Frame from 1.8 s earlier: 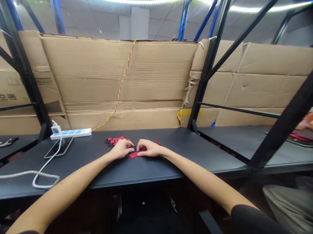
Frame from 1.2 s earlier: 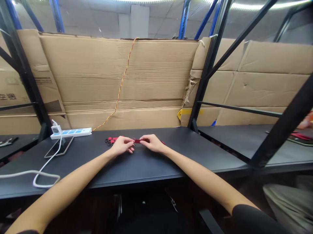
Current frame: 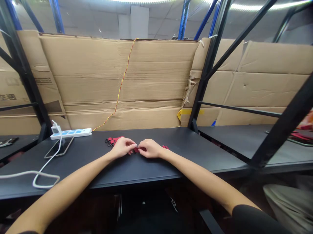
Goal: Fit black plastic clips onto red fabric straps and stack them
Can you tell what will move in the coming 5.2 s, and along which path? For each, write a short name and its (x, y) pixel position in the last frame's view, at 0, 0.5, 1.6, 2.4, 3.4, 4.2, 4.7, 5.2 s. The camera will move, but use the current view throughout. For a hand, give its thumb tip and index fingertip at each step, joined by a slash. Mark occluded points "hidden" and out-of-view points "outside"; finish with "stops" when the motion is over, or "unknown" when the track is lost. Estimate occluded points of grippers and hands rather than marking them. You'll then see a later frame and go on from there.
left hand: (138, 146)/(137, 149) (138, 147)/(138, 150) (131, 143)/(132, 142) (135, 139)/(132, 143) (138, 143)/(138, 147) (137, 143)/(134, 149) (138, 145)/(135, 151) (135, 145)/(134, 150)
right hand: (141, 151)/(140, 153) (139, 153)/(141, 155) (156, 156)/(154, 149) (153, 154)/(145, 145) (144, 148)/(140, 143) (137, 150)/(134, 138) stops

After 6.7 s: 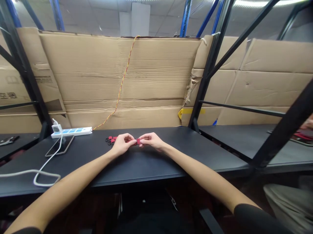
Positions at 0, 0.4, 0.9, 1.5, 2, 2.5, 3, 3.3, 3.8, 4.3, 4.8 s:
red strap with black clip: (138, 141) (134, 143) (137, 144) (121, 138) stops
red strap with black clip: (114, 144) (114, 144) (117, 140) (122, 136) (117, 135) stops
red strap with black clip: (112, 140) (112, 140) (116, 137) (120, 134) (115, 133) stops
red strap with black clip: (112, 138) (112, 138) (112, 138) (117, 133) (113, 131) stops
left hand: (137, 142)/(135, 142) (140, 147)/(139, 141) (133, 150)/(133, 146) (121, 142)/(119, 144) (138, 150)/(135, 142) unknown

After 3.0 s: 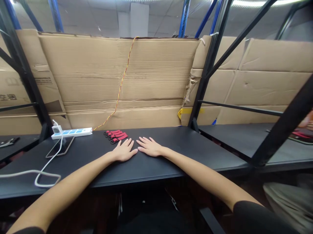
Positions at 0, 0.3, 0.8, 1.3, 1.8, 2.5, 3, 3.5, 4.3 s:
red strap with black clip: (119, 138) (119, 138) (119, 138) (119, 138) (119, 138) (119, 138) (123, 138) (130, 142) (133, 145)

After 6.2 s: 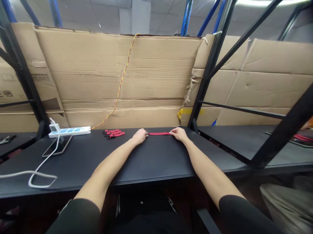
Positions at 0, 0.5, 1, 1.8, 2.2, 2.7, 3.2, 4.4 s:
red strap with black clip: (115, 135) (119, 135) (130, 143) (130, 147) (129, 147) (133, 147) (136, 142) (160, 135)
left hand: (148, 135)/(148, 136) (116, 140)/(118, 140) (122, 145)/(127, 143) (124, 145)/(132, 140) (122, 136)/(123, 132) (130, 148)/(131, 146) (125, 146)/(125, 141) (124, 136)/(122, 135)
right hand: (170, 133)/(170, 133) (150, 132)/(150, 132) (134, 147)/(132, 144) (133, 149)/(132, 147) (137, 146)/(134, 147) (142, 145)/(137, 147) (151, 137)/(149, 137) (173, 134)/(175, 132)

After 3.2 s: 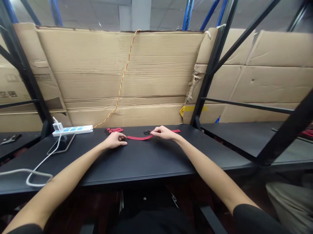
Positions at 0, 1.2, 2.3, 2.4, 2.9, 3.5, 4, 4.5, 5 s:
red strap with black clip: (137, 138) (162, 133) (165, 134) stops
red strap with black clip: (116, 131) hidden (133, 143) (133, 144) (134, 144) (135, 143) (140, 144) (162, 138) (165, 136)
left hand: (127, 144)/(127, 139) (126, 134)/(124, 133) (132, 147)/(136, 143) (130, 149)/(136, 143) (132, 148)/(137, 145) (132, 141)/(133, 135) (136, 146)/(136, 146) (136, 145)/(136, 142) (155, 141)/(153, 140)
right hand: (153, 134)/(151, 134) (175, 132)/(177, 130) (135, 148)/(135, 145) (135, 148)/(134, 146) (136, 149)/(136, 147) (136, 147)/(134, 144) (147, 142)/(146, 143) (173, 136)/(173, 135) (177, 134)/(179, 133)

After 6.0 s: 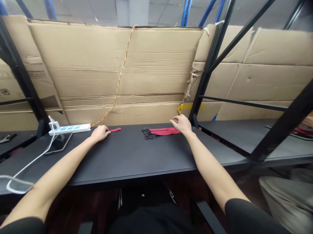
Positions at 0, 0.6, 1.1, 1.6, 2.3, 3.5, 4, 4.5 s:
red strap with black clip: (113, 131) (132, 141) (133, 140) (135, 142) (140, 139) (167, 136) (162, 136) (160, 136)
left hand: (111, 132)/(110, 134) (130, 146)/(133, 141) (131, 142)/(135, 138) (134, 144)/(134, 137) (130, 145)/(131, 141) (158, 142)/(158, 137) (146, 143)/(146, 142) (147, 145)/(149, 144)
right hand: (171, 120)/(173, 119) (131, 148)/(131, 143) (132, 145)/(135, 144) (133, 147)/(133, 146) (153, 135)/(150, 135) (171, 128)/(173, 126) (158, 138)/(156, 135) (156, 134)/(155, 133)

